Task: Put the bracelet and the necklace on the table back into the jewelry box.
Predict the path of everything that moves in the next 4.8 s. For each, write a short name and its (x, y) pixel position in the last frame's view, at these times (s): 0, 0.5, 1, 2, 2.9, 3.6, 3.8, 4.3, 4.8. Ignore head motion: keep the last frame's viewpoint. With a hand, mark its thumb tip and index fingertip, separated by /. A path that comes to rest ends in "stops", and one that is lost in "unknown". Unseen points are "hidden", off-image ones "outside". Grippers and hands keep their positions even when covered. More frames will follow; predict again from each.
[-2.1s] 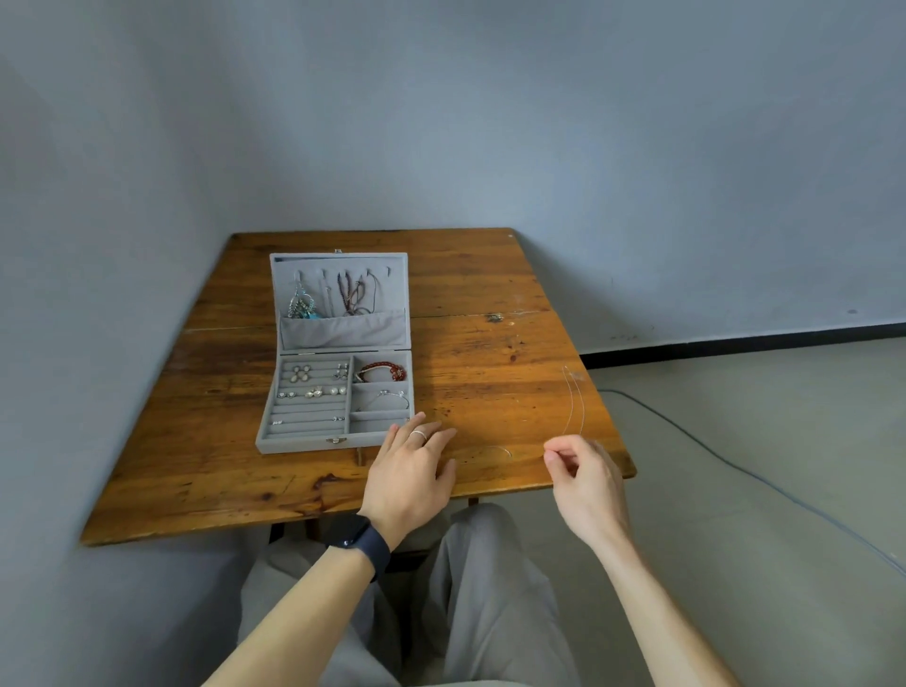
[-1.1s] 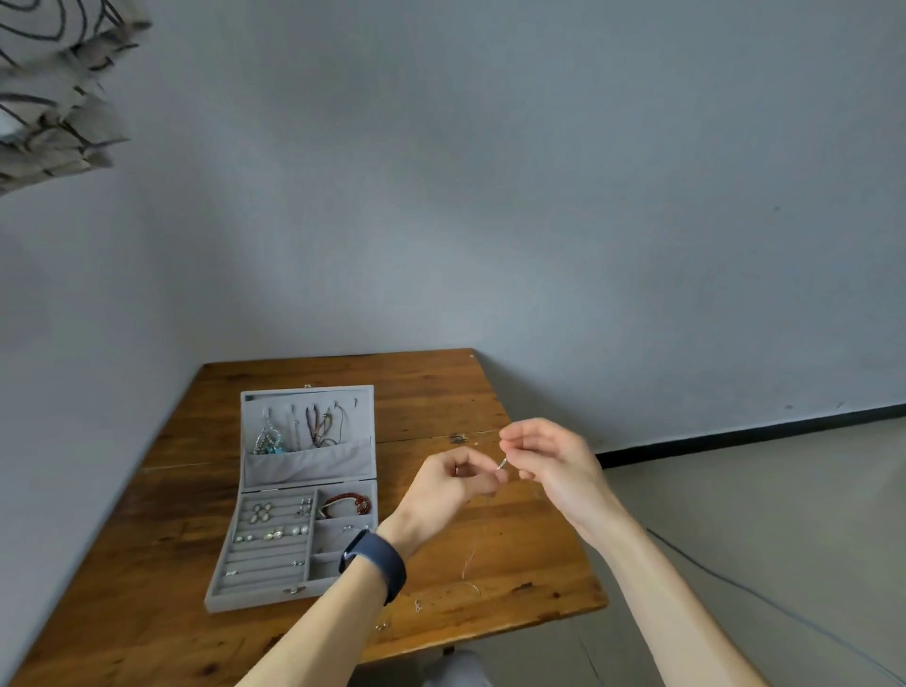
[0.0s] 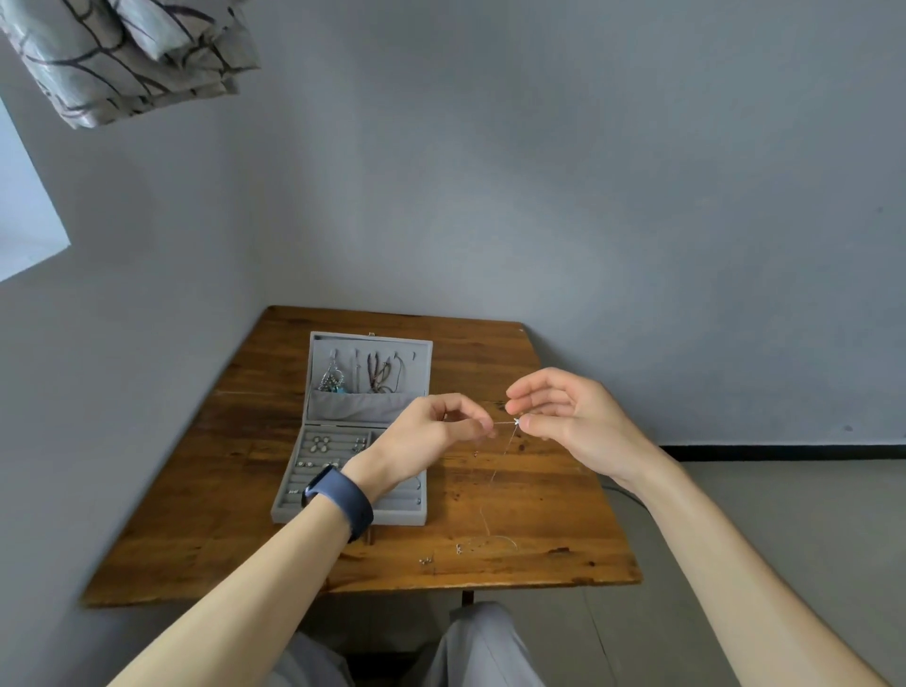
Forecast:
thin silver pendant necklace: (503, 450) (482, 474) (486, 475) (532, 385) (498, 377) stops
left hand: (486, 423)/(490, 428) (424, 445)/(423, 456) (397, 455)/(409, 432) (488, 369)/(490, 369) (445, 366)/(449, 366) (506, 431)/(505, 404) (492, 488)/(497, 452) (419, 581)/(419, 546) (414, 587)/(406, 548)
right hand: (518, 420)/(509, 394) (546, 456)/(531, 437) (560, 500)/(554, 477) (586, 410)/(586, 401) (547, 378)/(545, 376) (560, 437)/(554, 421) (551, 500)/(541, 482) (513, 590)/(512, 568) (499, 590)/(505, 566)

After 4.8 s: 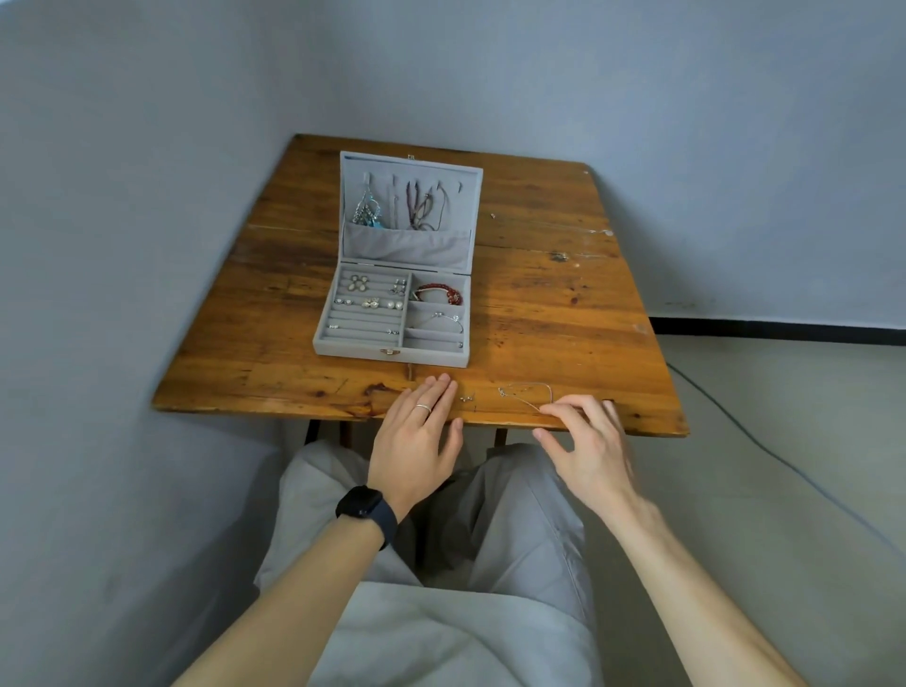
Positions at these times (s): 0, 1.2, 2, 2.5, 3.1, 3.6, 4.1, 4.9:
thin silver chain bracelet: (527, 395) (538, 396) (604, 257) (595, 226) (591, 238) stops
left hand: (455, 419)/(448, 386) (522, 398)/(519, 401) (579, 252)/(581, 256) (567, 254)/(562, 238) (568, 253)/(566, 234) (579, 247)/(573, 234) (555, 252)/(553, 235) (431, 386)/(437, 367)
right hand: (539, 430)/(547, 410) (558, 389)/(549, 371) (624, 250)/(619, 250) (607, 207)/(601, 210) (616, 232)/(611, 238) (616, 236)/(614, 236) (622, 255)/(623, 246) (500, 406)/(499, 388)

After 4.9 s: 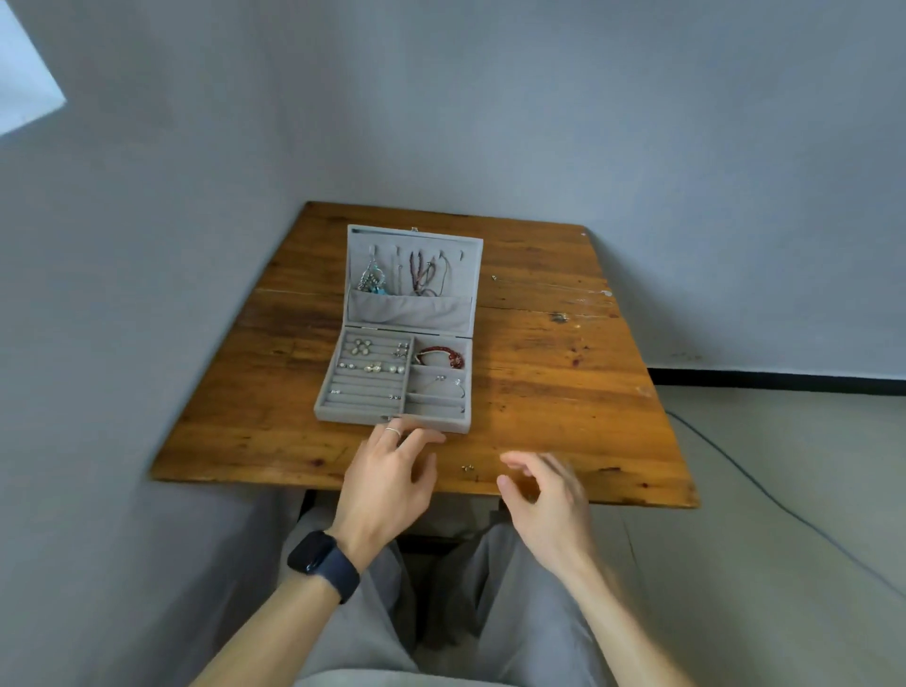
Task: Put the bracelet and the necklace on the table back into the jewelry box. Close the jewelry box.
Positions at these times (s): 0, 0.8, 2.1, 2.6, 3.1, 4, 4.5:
small silver earrings: (467, 469) (466, 470) hidden (607, 310) (605, 312) stops
left hand: (430, 458)/(437, 438) (458, 471)/(458, 463) (580, 313)/(576, 317) (601, 306)/(598, 306) (594, 310)/(596, 306) (417, 380)/(427, 368) (351, 313)/(339, 294)
right hand: (501, 480)/(500, 459) (476, 476)/(475, 467) (638, 338)/(633, 337) (615, 314)/(612, 313) (615, 318)/(616, 313) (498, 412)/(496, 398) (464, 378)/(475, 368)

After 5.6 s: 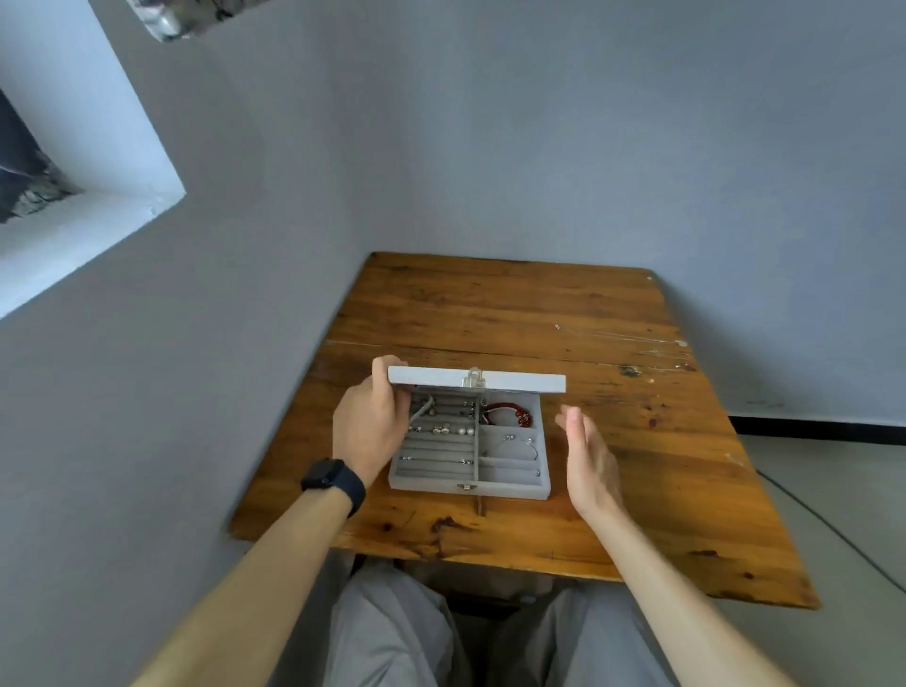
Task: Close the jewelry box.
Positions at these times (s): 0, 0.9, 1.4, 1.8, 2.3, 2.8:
grey jewelry box: (473, 431) (475, 439) (475, 437) (475, 437) (475, 439) (440, 404)
left hand: (402, 389)/(398, 366) (398, 469)/(422, 418) (434, 459)/(423, 420) (433, 460)/(422, 423) (432, 462)/(420, 424) (399, 407)/(388, 377)
right hand: (576, 410)/(561, 403) (541, 464)/(555, 441) (510, 474)/(553, 440) (475, 489)/(554, 438) (472, 504)/(556, 444) (464, 464)/(507, 403)

